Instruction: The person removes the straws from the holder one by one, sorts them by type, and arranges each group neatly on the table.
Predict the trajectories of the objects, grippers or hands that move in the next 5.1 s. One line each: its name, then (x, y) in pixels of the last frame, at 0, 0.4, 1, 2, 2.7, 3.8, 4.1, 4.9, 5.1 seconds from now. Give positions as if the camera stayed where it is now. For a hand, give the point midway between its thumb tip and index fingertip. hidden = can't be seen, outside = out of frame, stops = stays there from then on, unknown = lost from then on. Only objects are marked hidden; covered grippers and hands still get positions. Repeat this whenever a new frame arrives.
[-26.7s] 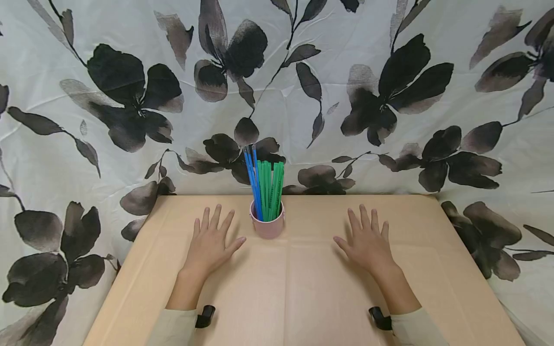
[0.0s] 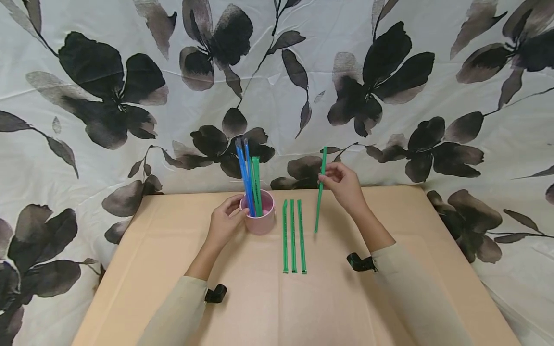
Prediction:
green wrapped straw: (321, 189) (319, 208) (316, 226) (313, 228) (310, 230) (307, 235) stops
right hand: (320, 173) (317, 189) (312, 206) (308, 210) (307, 212) (288, 202) (269, 185) (257, 173) (258, 172)

